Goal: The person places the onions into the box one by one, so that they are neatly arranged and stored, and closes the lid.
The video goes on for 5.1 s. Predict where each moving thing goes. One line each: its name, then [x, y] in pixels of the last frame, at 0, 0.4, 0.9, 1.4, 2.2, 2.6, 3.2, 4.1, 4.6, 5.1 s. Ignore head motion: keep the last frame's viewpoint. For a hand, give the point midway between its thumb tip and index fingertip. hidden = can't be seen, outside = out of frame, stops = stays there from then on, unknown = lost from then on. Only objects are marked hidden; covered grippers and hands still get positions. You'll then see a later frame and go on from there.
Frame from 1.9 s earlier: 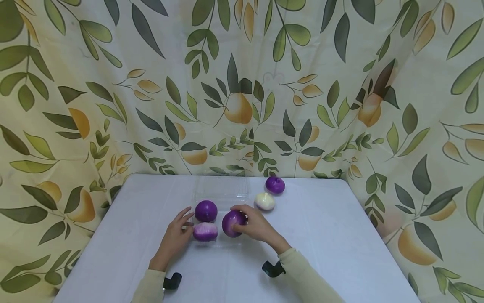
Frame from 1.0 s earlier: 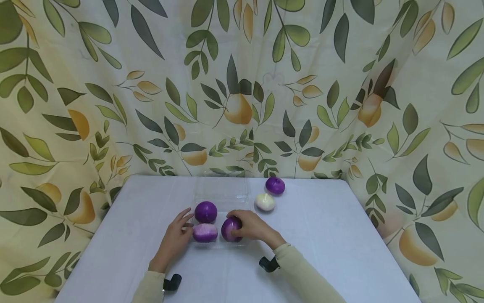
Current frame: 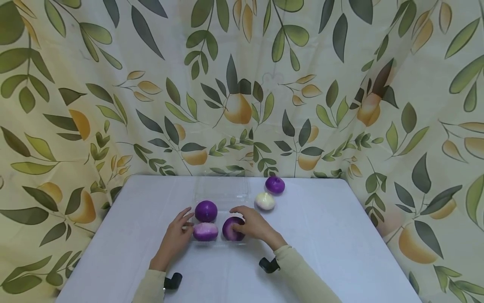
right hand: [240, 218] [243, 211] [248, 201] [258, 193] [276, 186] [282, 187] [279, 190] [278, 194] [276, 197] [276, 198]

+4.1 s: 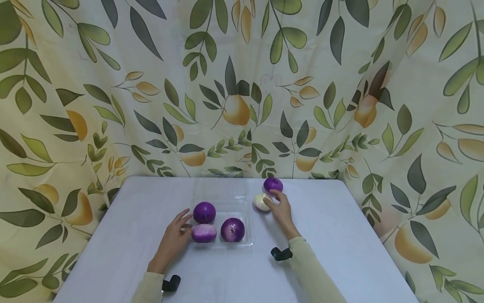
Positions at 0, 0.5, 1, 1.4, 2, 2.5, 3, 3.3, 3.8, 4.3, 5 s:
white onion: [262, 202] [263, 202] [263, 202] [263, 202] [267, 201] [269, 198] [269, 195] [266, 196] [257, 201] [247, 204] [237, 208]
right hand: [276, 195] [274, 197] [274, 199] [274, 200] [278, 200] [280, 196] [280, 193] [277, 194] [269, 199] [260, 202] [249, 205]

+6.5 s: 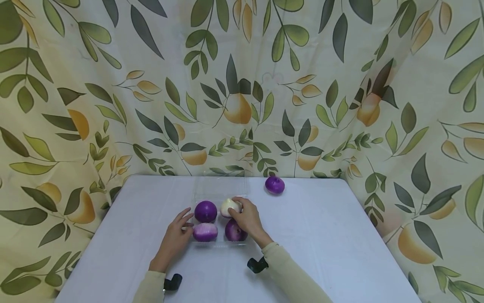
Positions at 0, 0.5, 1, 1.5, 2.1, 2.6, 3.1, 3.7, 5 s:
right hand: [239, 204] [240, 203] [242, 203] [243, 198] [245, 191] [254, 188] [262, 181] [278, 177] [289, 180]

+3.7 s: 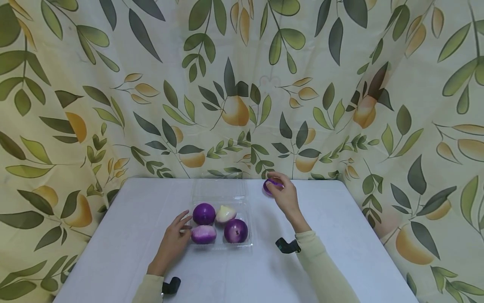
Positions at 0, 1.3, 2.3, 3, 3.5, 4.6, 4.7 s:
right hand: [276, 178] [287, 182] stops

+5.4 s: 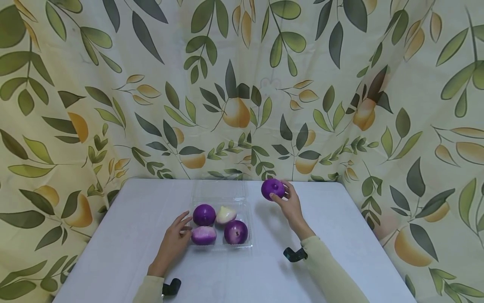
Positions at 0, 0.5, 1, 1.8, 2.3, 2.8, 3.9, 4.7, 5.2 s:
purple onion with pale underside: [273, 190] [272, 194] [272, 199] [267, 196] [264, 196] [258, 200] [244, 204] [238, 210] [232, 212]
right hand: [285, 187] [283, 192] [282, 195] [278, 192] [275, 193] [269, 195] [259, 193] [250, 199] [242, 203]

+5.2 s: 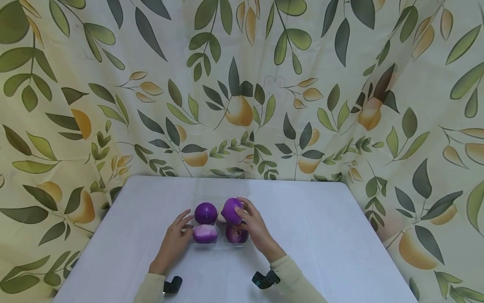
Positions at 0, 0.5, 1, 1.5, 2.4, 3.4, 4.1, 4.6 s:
purple onion with pale underside: [234, 211] [226, 211] [222, 216] [218, 219] [218, 223] [219, 220] stops
right hand: [244, 202] [234, 207] [227, 214] [223, 218] [224, 223] [225, 220] [224, 218] [228, 212]

